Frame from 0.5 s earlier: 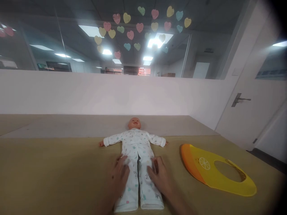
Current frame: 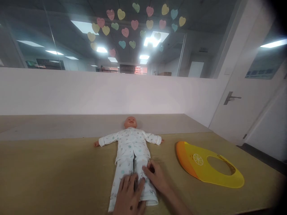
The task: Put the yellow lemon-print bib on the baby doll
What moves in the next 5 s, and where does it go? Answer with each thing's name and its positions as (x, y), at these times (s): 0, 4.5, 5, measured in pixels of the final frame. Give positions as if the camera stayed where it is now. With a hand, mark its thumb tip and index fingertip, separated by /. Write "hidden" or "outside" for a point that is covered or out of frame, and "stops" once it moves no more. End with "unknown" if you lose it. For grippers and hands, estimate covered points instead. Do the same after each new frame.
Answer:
left hand: (138, 195)/(145, 179) (125, 179)/(127, 176) (116, 161)/(121, 157)
right hand: (144, 166)/(149, 171) (150, 158)/(146, 156) (146, 158)/(142, 159)

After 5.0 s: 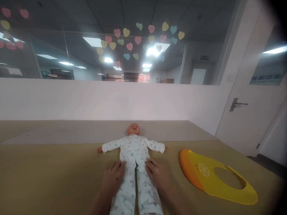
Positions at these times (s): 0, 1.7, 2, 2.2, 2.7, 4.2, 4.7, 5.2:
yellow lemon-print bib: (206, 173) (204, 171) (204, 170) (203, 168) (201, 166) (138, 146) (138, 144) (136, 137)
left hand: (119, 168)/(124, 163) (125, 172)/(129, 171) (125, 173)/(129, 173) (125, 174)/(129, 174) (125, 175)/(129, 175) (110, 132)/(129, 135) (122, 140)/(116, 129) (120, 117)/(116, 111)
right hand: (149, 165)/(145, 166) (240, 182)/(241, 183) unknown

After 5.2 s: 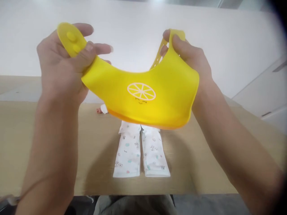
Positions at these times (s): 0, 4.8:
yellow lemon-print bib: (141, 97) (139, 114)
left hand: (103, 47)/(93, 34) (132, 91)/(131, 92)

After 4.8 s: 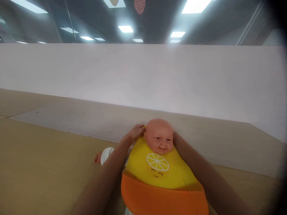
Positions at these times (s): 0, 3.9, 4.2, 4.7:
baby doll in white pajamas: (158, 194) (153, 192) stops

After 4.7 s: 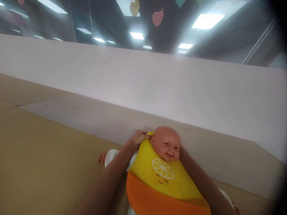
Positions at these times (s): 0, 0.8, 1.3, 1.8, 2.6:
yellow lemon-print bib: (163, 179) (159, 174) (156, 169) (156, 168) (160, 167)
left hand: (155, 139)/(152, 139) (149, 140)/(154, 136) (146, 138)/(151, 138) (147, 137)/(150, 139) (140, 145)/(139, 150)

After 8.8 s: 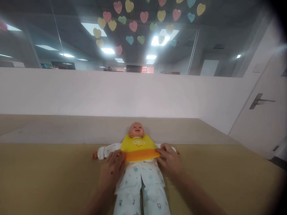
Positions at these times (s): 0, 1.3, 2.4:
left hand: (121, 158)/(125, 155) (120, 161)/(123, 154) (117, 161)/(117, 156)
right hand: (158, 153)/(155, 151) (157, 159)/(154, 154) (166, 151)/(165, 154)

